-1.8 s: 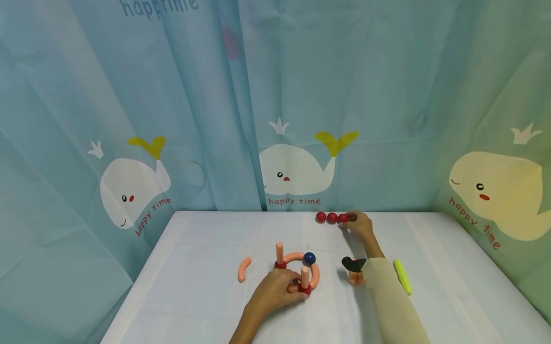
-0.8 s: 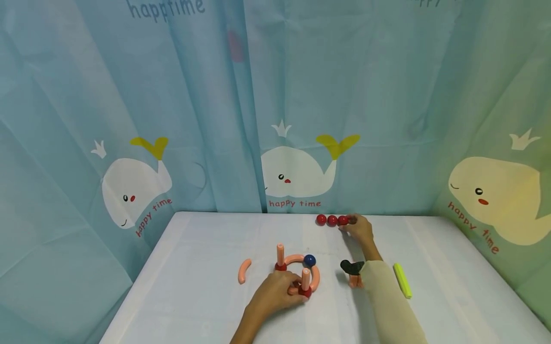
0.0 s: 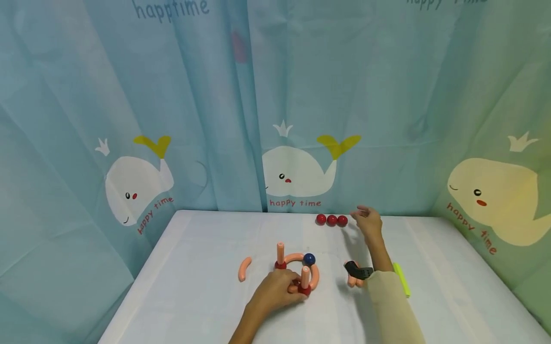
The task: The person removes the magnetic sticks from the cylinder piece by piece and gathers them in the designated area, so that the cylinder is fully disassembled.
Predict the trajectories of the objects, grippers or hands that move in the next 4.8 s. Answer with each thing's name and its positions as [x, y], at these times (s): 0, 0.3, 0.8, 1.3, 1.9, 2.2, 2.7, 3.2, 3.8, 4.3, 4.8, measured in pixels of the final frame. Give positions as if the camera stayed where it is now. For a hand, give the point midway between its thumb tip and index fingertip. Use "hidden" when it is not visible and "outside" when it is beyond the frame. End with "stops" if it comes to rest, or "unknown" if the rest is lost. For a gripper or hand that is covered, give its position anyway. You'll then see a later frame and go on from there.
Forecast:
straight pink magnetic stick: [305, 277] [305, 277] [305, 277] [305, 277] [306, 276] [310, 275] [317, 272] stops
right hand: [365, 209] [347, 209] [318, 252] [315, 265] [315, 275] [320, 271] [320, 278] [319, 282] stops

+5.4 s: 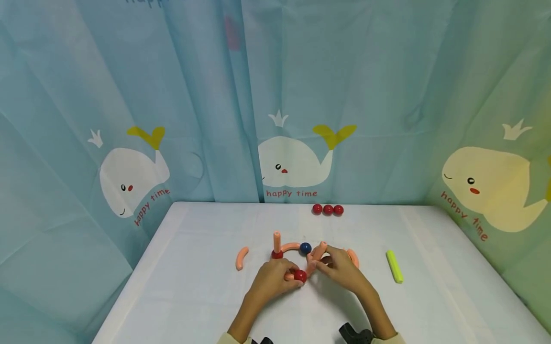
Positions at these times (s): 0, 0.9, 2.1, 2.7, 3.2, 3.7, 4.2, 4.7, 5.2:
straight pink magnetic stick: [319, 252] [376, 239] [403, 264] stops
left hand: [311, 278] [310, 278] [311, 279] [312, 279] [311, 279] [311, 278] [302, 268] [285, 260] [288, 254]
right hand: [324, 260] [387, 238] [416, 264] [417, 265] [417, 262] [419, 261] [419, 261] [422, 253] [317, 238]

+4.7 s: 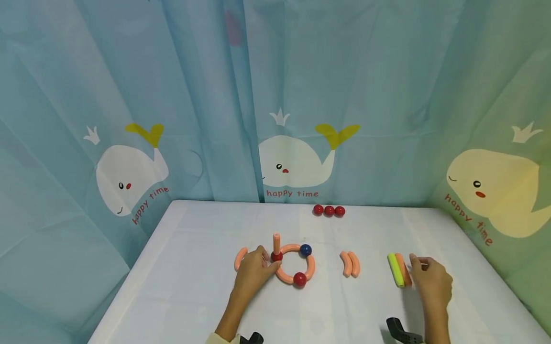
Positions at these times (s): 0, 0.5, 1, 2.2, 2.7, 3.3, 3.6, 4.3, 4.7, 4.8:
straight pink magnetic stick: [276, 244] [276, 244] [277, 243] [285, 241] [286, 241] [301, 231] [330, 228] [406, 243] [420, 260] [419, 263]
right hand: [425, 257] [317, 240] [283, 246] [293, 246] [293, 247] [308, 234] [338, 229] [418, 245] [434, 262] [434, 265]

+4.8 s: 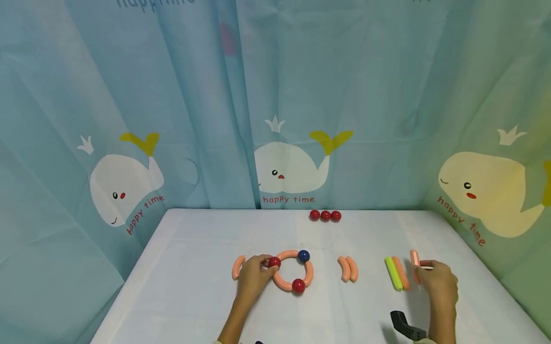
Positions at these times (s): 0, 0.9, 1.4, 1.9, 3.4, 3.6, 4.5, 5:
left hand: [285, 263] [285, 263] [285, 263] [285, 262] [285, 262] [287, 259] [300, 286] [301, 287]

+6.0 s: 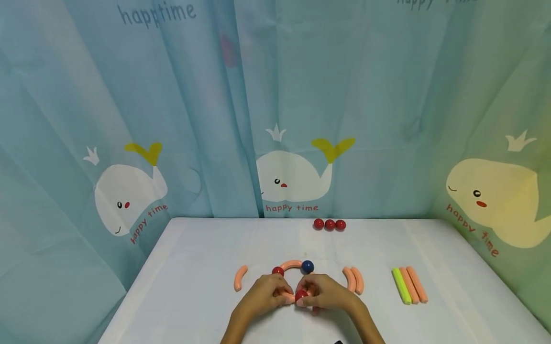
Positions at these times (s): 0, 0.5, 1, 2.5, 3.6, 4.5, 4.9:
curved pink magnetic stick: [287, 296] [287, 296] [286, 297] [283, 298] [278, 292] [282, 278] [283, 277]
ring of curved pink sticks with red and blue balls: [297, 279] [297, 279] [298, 279] [298, 279] [299, 283] [304, 291] [305, 292]
left hand: [303, 298] [303, 298] [304, 300] [301, 299] [287, 282] [293, 281] [294, 280]
right hand: [309, 298] [309, 299] [310, 298] [310, 298] [320, 274] [331, 295] [322, 273]

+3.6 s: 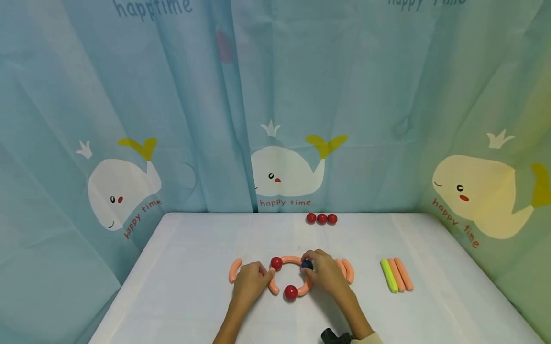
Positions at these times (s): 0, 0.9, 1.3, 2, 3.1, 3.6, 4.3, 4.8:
curved pink magnetic stick: [272, 284] [276, 271] [277, 269] [280, 268] [280, 268] [280, 268] [274, 265] [231, 252]
ring of curved pink sticks with red and blue balls: [293, 275] [298, 282] stops
left hand: [281, 274] [287, 273] [288, 272] [290, 272] [291, 272] [290, 273] [285, 266] [244, 253]
right hand: [312, 266] [323, 285] [314, 264] [304, 261] stops

